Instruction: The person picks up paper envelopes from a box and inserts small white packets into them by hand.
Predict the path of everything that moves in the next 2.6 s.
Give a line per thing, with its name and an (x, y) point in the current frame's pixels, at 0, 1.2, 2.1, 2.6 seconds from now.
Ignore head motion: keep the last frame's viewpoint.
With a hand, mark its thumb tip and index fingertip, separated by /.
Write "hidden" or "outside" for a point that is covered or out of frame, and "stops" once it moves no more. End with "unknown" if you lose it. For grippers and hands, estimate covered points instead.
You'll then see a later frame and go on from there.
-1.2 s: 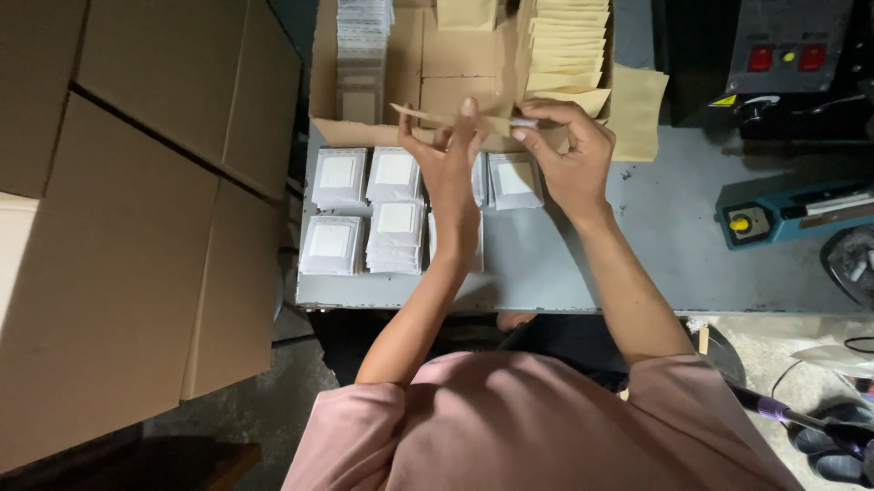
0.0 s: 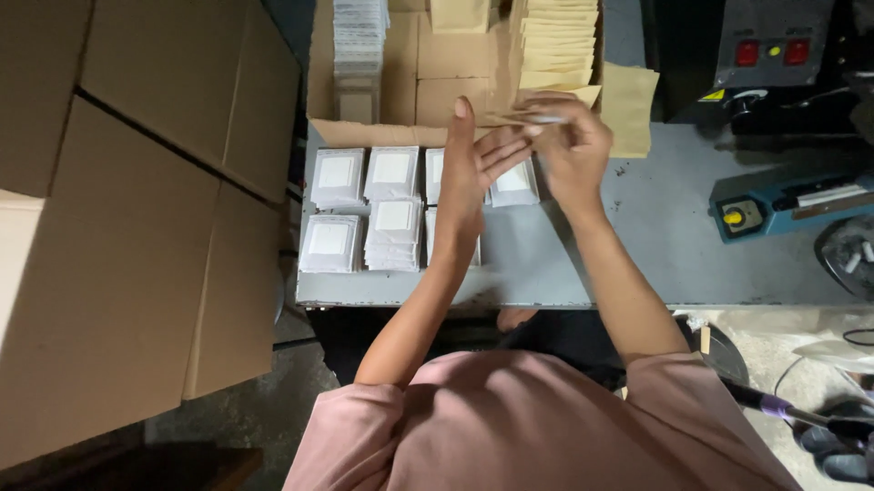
tan paper envelope: (511, 120) (504, 161) (499, 186) (517, 197)
left hand: (458, 100)/(470, 101) (479, 120)/(483, 128) (477, 129)/(485, 154) (501, 142)/(503, 146)
right hand: (524, 116)/(530, 111) (527, 141)/(532, 130) (543, 124)/(526, 117) (524, 165)/(536, 155)

